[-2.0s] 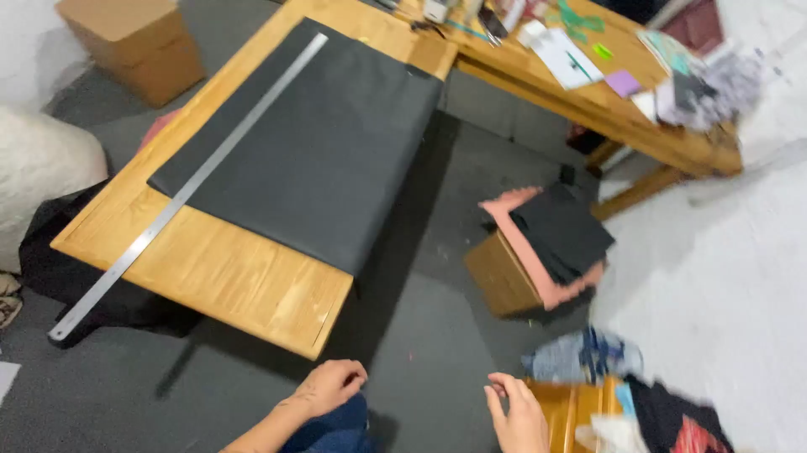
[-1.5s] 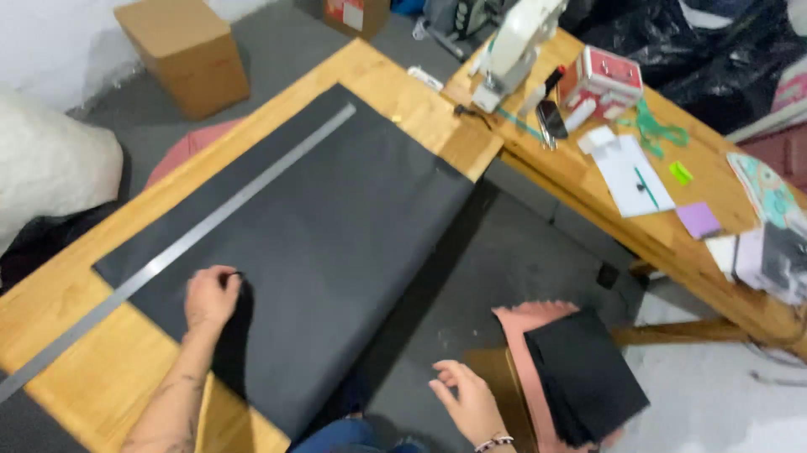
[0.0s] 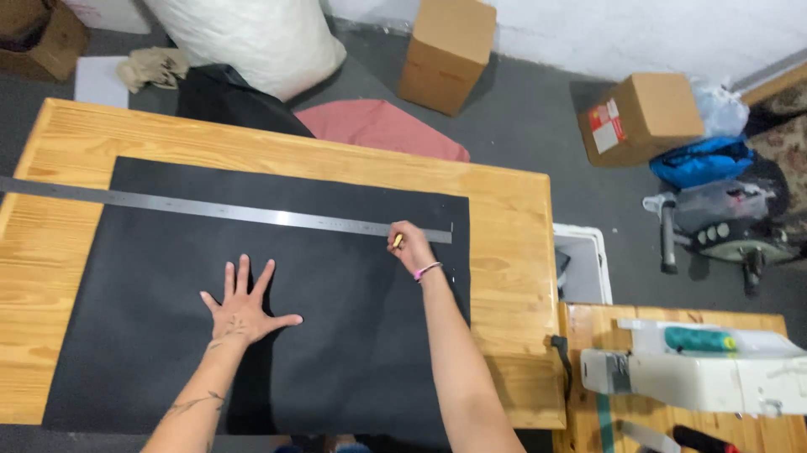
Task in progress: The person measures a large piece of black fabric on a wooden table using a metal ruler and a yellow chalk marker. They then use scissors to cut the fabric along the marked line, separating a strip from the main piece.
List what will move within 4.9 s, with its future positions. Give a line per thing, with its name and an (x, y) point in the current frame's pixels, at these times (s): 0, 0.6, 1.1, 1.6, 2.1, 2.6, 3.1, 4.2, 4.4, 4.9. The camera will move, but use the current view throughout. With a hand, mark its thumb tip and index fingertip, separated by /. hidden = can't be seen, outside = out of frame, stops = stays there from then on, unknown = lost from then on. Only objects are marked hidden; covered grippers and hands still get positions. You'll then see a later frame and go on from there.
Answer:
large black fabric: (267, 299) (237, 304) (234, 280) (241, 310) (241, 318) (263, 331) stops
long metal ruler: (202, 209) (153, 222) (248, 262) (323, 242) (315, 257) (301, 250) (298, 251) (304, 254) (312, 262) (324, 273)
yellow chalk: (397, 240) hidden hidden hidden (493, 330) hidden hidden hidden hidden (475, 283)
left hand: (304, 320)/(272, 265) (268, 313)/(226, 263) (208, 293)/(138, 265) (218, 363)/(130, 359) (233, 373)/(199, 374) (286, 254)/(265, 220) (280, 256)/(258, 221) (281, 261)/(259, 224) (316, 281)/(310, 242) (375, 339)/(366, 294)
right hand: (392, 227)/(391, 228) (319, 253)/(328, 245) (386, 328)/(403, 341) (449, 352)/(464, 370) (457, 339)/(481, 351) (468, 341)/(485, 332) (476, 341)/(483, 331) (480, 347)/(489, 330) (485, 317)/(484, 308) (474, 287)/(477, 276)

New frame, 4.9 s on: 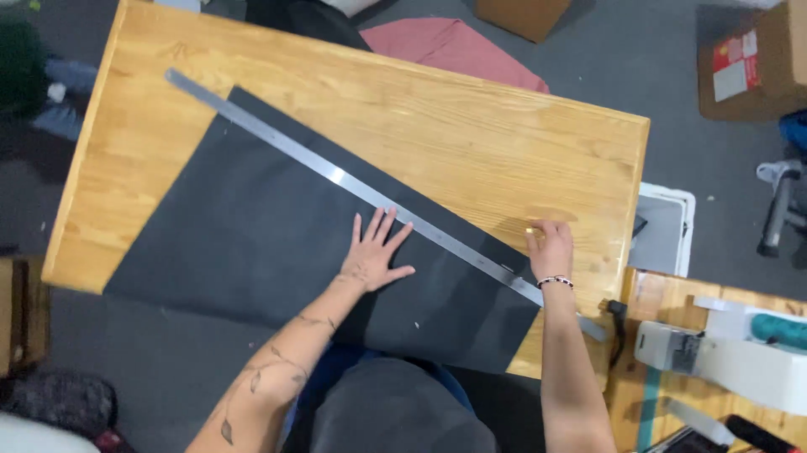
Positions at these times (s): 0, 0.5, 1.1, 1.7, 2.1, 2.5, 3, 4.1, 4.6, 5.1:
long metal ruler: (372, 198) (373, 194) (376, 196) (383, 203) (373, 195) (370, 194) (372, 197) (390, 205) stops
left hand: (415, 271)/(412, 225) (460, 288)/(467, 262) (501, 329)/(516, 296) (509, 336)/(523, 292) (508, 335)/(523, 291) (508, 336)/(524, 291) (508, 335)/(521, 291) (521, 325)/(526, 285) (528, 321)/(527, 280) (533, 316)/(526, 279)
right hand: (527, 235)/(533, 225) (541, 278)/(543, 268) (526, 279)/(525, 274) (517, 280)/(519, 277) (530, 283)/(531, 272) (524, 280)/(526, 269) (513, 276)/(518, 273) (550, 298)/(546, 296) (538, 278)/(535, 275) (535, 279)/(534, 275)

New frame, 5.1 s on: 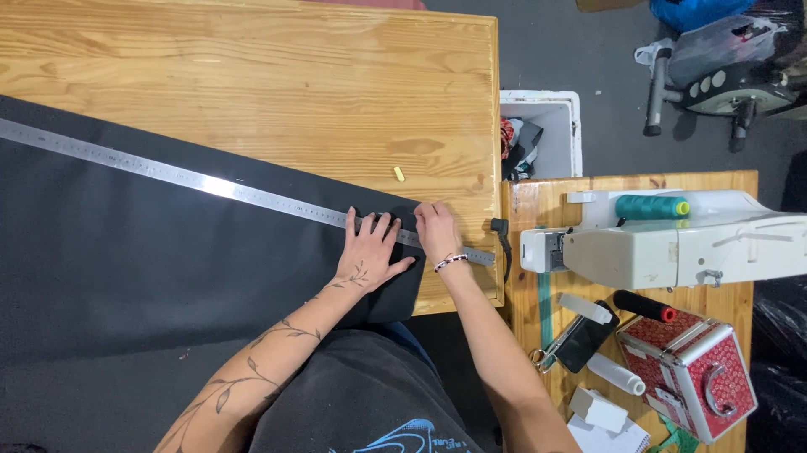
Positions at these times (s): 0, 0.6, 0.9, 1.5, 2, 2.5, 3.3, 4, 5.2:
long metal ruler: (204, 184) (206, 183) (208, 184) (208, 185) (206, 180) (201, 175) (206, 180) (200, 181) (185, 177)
left hand: (411, 258)/(398, 223) (408, 258)/(396, 219) (408, 260)/(395, 219) (405, 260)/(396, 219) (293, 223)/(257, 193) (266, 203)/(223, 179) (269, 208)/(225, 187) stops
right hand: (418, 217)/(416, 214) (413, 219)/(412, 215) (412, 217)/(411, 214) (401, 221)/(412, 210) (403, 255)/(401, 239) (415, 238)/(404, 225) (420, 243)/(406, 228) stops

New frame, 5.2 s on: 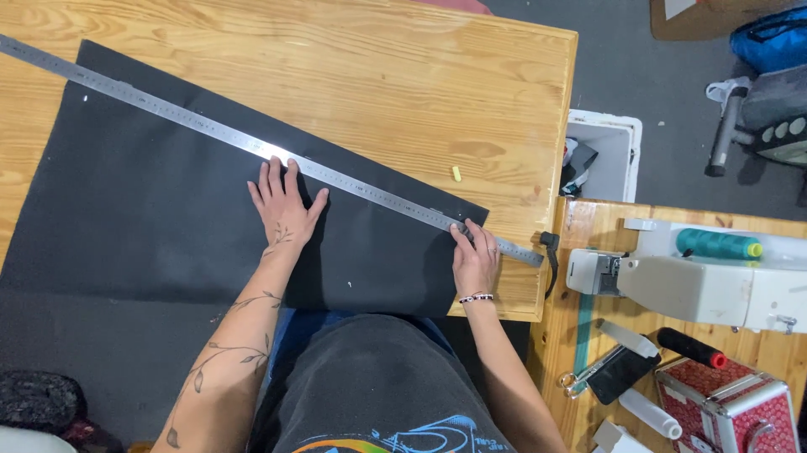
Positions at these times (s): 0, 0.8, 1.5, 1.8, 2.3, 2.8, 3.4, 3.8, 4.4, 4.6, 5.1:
long metal ruler: (258, 147) (267, 151) (261, 150) (258, 149) (262, 151) (256, 147) (251, 143) (236, 138) (194, 131) (191, 129) (182, 125)
yellow chalk: (456, 174) (456, 174) (456, 174) (456, 174) (456, 174) (456, 174) (456, 174) (464, 176) (132, 80) (127, 88) (125, 83)
left hand: (326, 189)/(293, 163) (326, 208)/(298, 176) (217, 123)/(150, 106) (205, 122)/(149, 109) (207, 124)/(132, 94) (219, 137)/(130, 93) (223, 129)/(122, 89) (217, 133)/(123, 91) (221, 142)/(121, 97) stops
right hand: (461, 245)/(451, 227) (438, 236)/(436, 227) (418, 254)/(434, 229) (413, 254)/(437, 226) (413, 249)/(440, 226) (413, 249)/(436, 225) (422, 224)/(435, 219) (457, 180)/(466, 174) (131, 85)/(121, 74) (125, 86)/(119, 87) (123, 76)/(118, 84)

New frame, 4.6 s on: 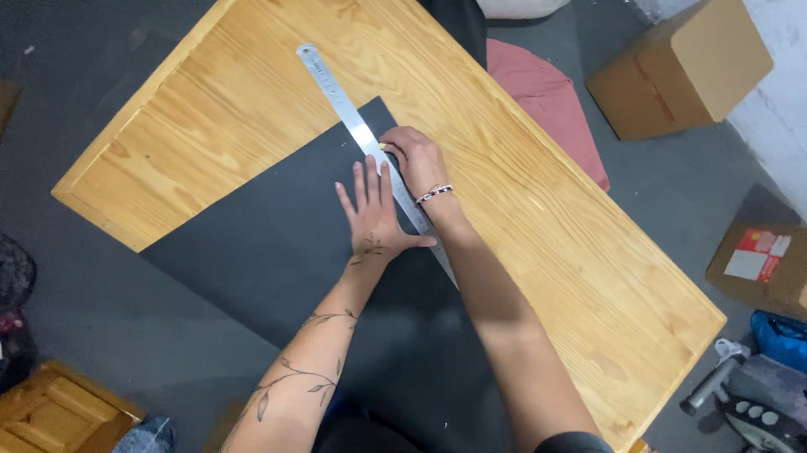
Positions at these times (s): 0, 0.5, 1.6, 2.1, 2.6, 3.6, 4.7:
long metal ruler: (419, 220) (414, 211) (424, 227) (430, 234) (430, 236) (431, 235) (441, 247)
yellow chalk: (383, 146) (380, 136) (397, 164) (437, 223) (423, 207) (451, 246) (502, 356)
right hand: (384, 143)/(378, 141) (385, 131)/(374, 133) (403, 162)/(396, 157) (441, 222)/(442, 220) (427, 207)/(419, 198) (469, 252)/(455, 241) (503, 368)/(492, 330)

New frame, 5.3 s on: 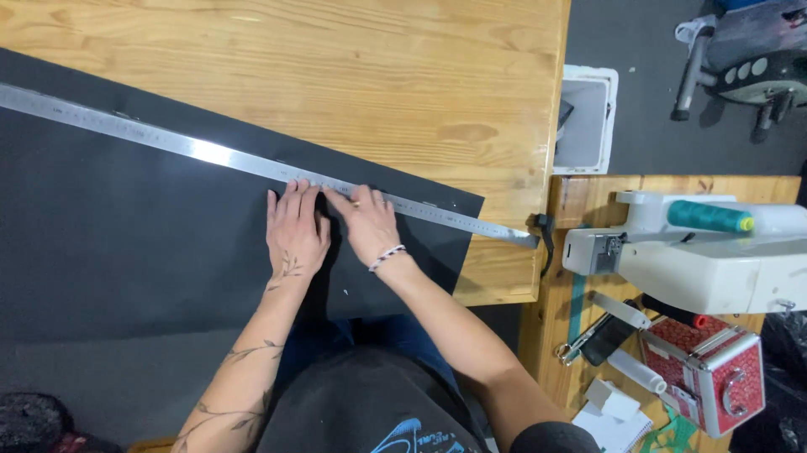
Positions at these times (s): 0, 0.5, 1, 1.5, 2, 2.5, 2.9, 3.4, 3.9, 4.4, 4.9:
long metal ruler: (233, 159) (241, 160) (243, 162) (223, 157) (220, 157) (212, 152) (215, 152) (216, 151) (219, 151) stops
yellow chalk: (356, 204) (432, 214) (424, 201) (395, 191) (327, 174) (281, 157) (271, 145) (273, 155) (294, 153) (284, 159) (304, 160)
left hand: (318, 215)/(317, 187) (382, 194)/(330, 191) stops
right hand: (353, 214)/(328, 191) (433, 218)/(429, 205) (434, 196)/(425, 199) (403, 185)/(392, 189) (336, 166)/(322, 173) (292, 153)/(286, 157) (274, 141)/(264, 141) (285, 153)/(269, 154) (298, 143)/(290, 150) (302, 149)/(285, 160) (314, 153)/(308, 161)

